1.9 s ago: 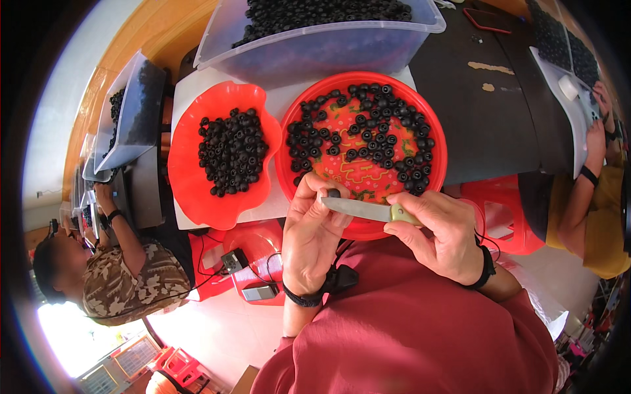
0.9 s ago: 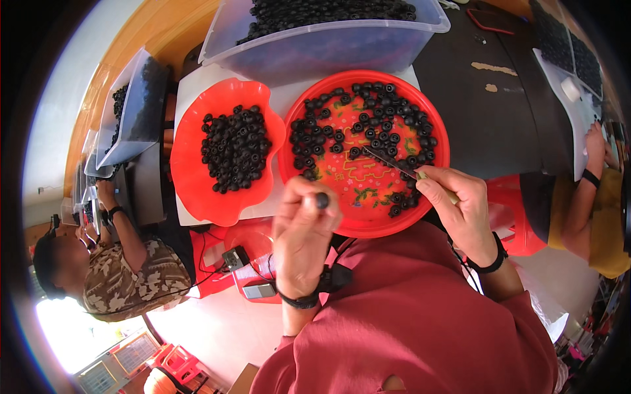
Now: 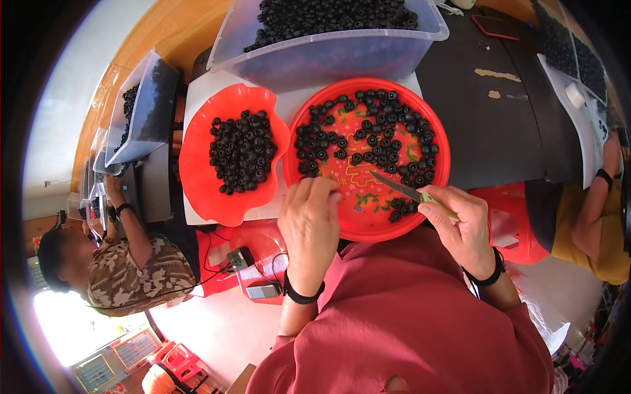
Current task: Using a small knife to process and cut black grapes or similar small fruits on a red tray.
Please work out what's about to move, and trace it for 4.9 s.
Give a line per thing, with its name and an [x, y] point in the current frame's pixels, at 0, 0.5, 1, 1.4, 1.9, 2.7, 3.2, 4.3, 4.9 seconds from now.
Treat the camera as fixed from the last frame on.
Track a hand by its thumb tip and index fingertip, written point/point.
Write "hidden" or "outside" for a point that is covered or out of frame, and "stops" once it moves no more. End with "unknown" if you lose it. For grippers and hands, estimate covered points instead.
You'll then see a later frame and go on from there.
small knife with pale green handle: [414, 194] [384, 209] [382, 219] [371, 237] [367, 238] [391, 225] [390, 224] [393, 222] [396, 224]
small black bead-like fruit: hidden [373, 221] [368, 225] [370, 228] [376, 215] [353, 202] stops
left hand: [333, 195]/[328, 187] [369, 224]/[363, 180] [362, 233]/[353, 173] [366, 234]/[362, 176] [365, 220]/[372, 202] [336, 213]/[343, 192] [339, 213]/[343, 196] [336, 210]/[335, 198] [339, 209]/[337, 201]
right hand: [420, 206]/[425, 193] [385, 229]/[389, 206] [380, 232]/[385, 216] [373, 252]/[366, 222] [386, 220]/[377, 200] [393, 242]/[401, 208] stops

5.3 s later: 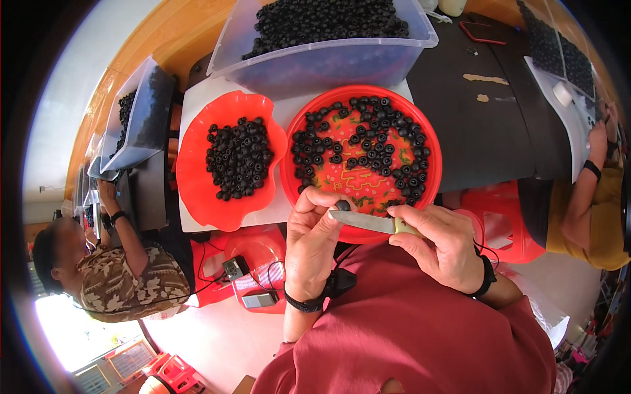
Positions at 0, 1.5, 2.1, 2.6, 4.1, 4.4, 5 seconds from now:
small knife with pale green handle: [388, 226] [467, 117] [460, 118] [460, 121] [428, 124] [429, 122] [424, 118]
left hand: [335, 214]/[333, 204] [234, 191]/[221, 191] [323, 210]/[308, 201] [320, 216]/[309, 208] [330, 191]/[331, 179] [368, 174]/[373, 164] [392, 162]/[400, 160]
right hand: [390, 243]/[397, 209] [473, 124]/[473, 121] [462, 125]/[469, 120] [461, 130]/[469, 127] [437, 139]/[448, 137] [435, 134]/[445, 134] [433, 131]/[442, 130]

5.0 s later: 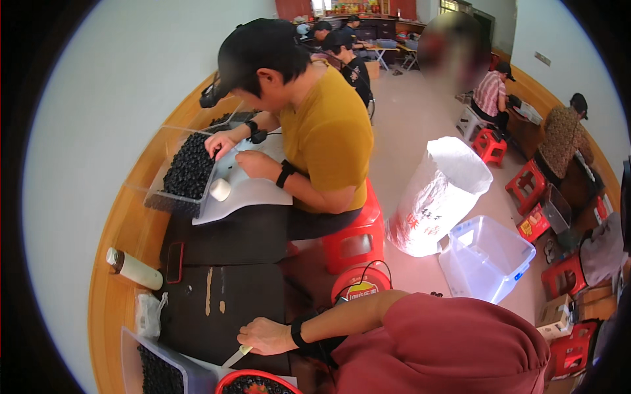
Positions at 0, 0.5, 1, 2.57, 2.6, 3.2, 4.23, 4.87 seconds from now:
small knife with pale green handle: [241, 354] [243, 356] [248, 341] outside outside outside [255, 366] outside
left hand: [277, 375]/[274, 372] [284, 366]/[285, 362] outside outside outside outside outside outside
right hand: [251, 348]/[250, 341] [253, 351]/[252, 344] [255, 336]/[255, 331] outside outside outside [269, 376]/[266, 374] outside

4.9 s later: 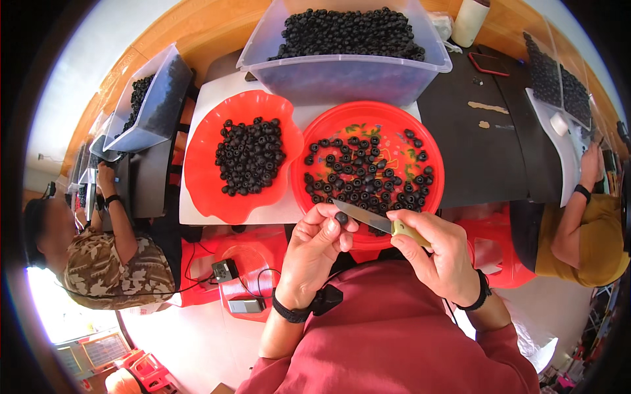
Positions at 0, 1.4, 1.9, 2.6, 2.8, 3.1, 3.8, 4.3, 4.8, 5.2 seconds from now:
small knife with pale green handle: [389, 227] [366, 235] [373, 236] [371, 236] [369, 235] [369, 234] [380, 229] [390, 235] [391, 232] [391, 222]
left hand: [331, 220]/[338, 210] [323, 227]/[321, 214] [329, 227]/[327, 211] [330, 227]/[328, 212] [330, 226]/[325, 211] [328, 227]/[324, 211] [333, 229]/[329, 215] [324, 225]/[323, 214] [325, 226]/[326, 220] [334, 229]/[334, 218]
right hand: [393, 241]/[397, 215] [375, 244]/[381, 215] [377, 252]/[384, 223] [376, 252]/[383, 222] [374, 251]/[380, 221] [374, 249]/[379, 220] [387, 236]/[391, 211] [393, 249]/[398, 222] [392, 248]/[398, 221] [390, 239]/[396, 217]

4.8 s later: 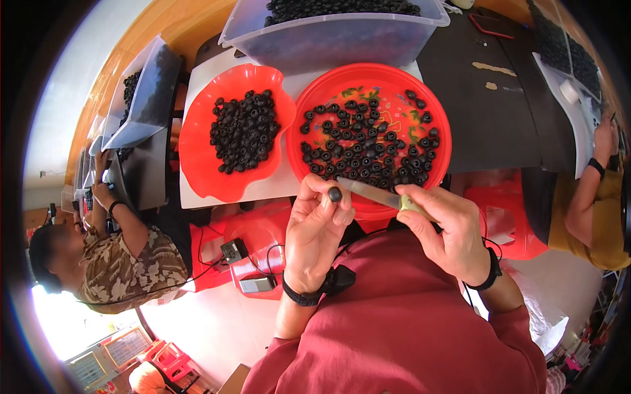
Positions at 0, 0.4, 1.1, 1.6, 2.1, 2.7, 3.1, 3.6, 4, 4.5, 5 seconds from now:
small knife with pale green handle: [396, 201] [396, 191] [405, 167] [417, 177] [418, 183] [382, 219] [380, 213] [382, 210] [406, 187] [365, 193] [375, 182]
small black bead-like fruit: [334, 194] [341, 195] [246, 147] hidden hidden hidden hidden hidden hidden hidden hidden
small black bead-like fruit: hidden hidden hidden [343, 193] [357, 190] [349, 194] [345, 196] [344, 195] [341, 201] [357, 206] [353, 206]
left hand: [325, 199]/[325, 192] [334, 202]/[333, 189] [252, 154]/[239, 130] [341, 194]/[337, 187] [354, 196]/[350, 186] [338, 194]/[346, 187] [332, 201]/[336, 190] [333, 201]/[336, 190] [332, 198]/[335, 190] [347, 201]/[347, 185] [343, 203]/[343, 184]
right hand: [398, 218]/[404, 189] [395, 209]/[401, 185] [398, 187]/[399, 188] [413, 196]/[414, 198] [417, 202]/[416, 197] [383, 234]/[396, 212] [380, 230]/[394, 208] [384, 225]/[397, 202] [408, 199]/[417, 183] [364, 222]/[375, 196] [373, 207]/[382, 193]

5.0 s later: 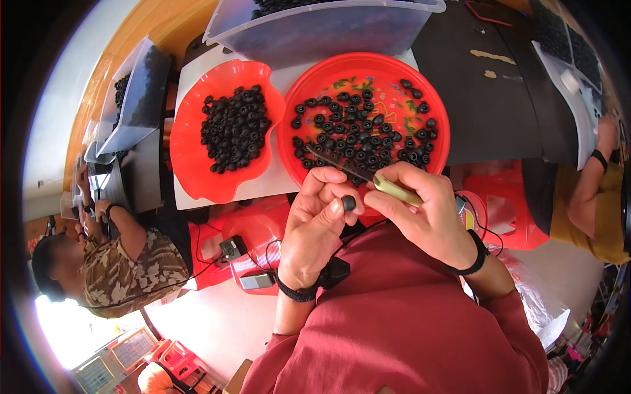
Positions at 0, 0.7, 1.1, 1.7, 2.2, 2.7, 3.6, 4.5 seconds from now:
small knife with pale green handle: [371, 177] [377, 201] [372, 209] [376, 209] [387, 196] [395, 184] [412, 183] [383, 206]
small black bead-like fruit: [348, 203] [337, 202] [337, 192] [339, 191] [341, 195] [329, 187] hidden hidden
left hand: [338, 200]/[337, 180] [324, 202]/[329, 186] [325, 201]/[326, 186] [329, 200]/[330, 182] [331, 199]/[330, 187] [312, 187]/[311, 181] [342, 180]/[342, 162] [314, 178]/[322, 166]
right hand: [370, 204]/[379, 188] [375, 220]/[392, 196] [371, 227]/[386, 205] [375, 226]/[389, 204] [384, 213]/[397, 194] [392, 199]/[408, 183] [410, 196]/[423, 183] [381, 222]/[396, 204]

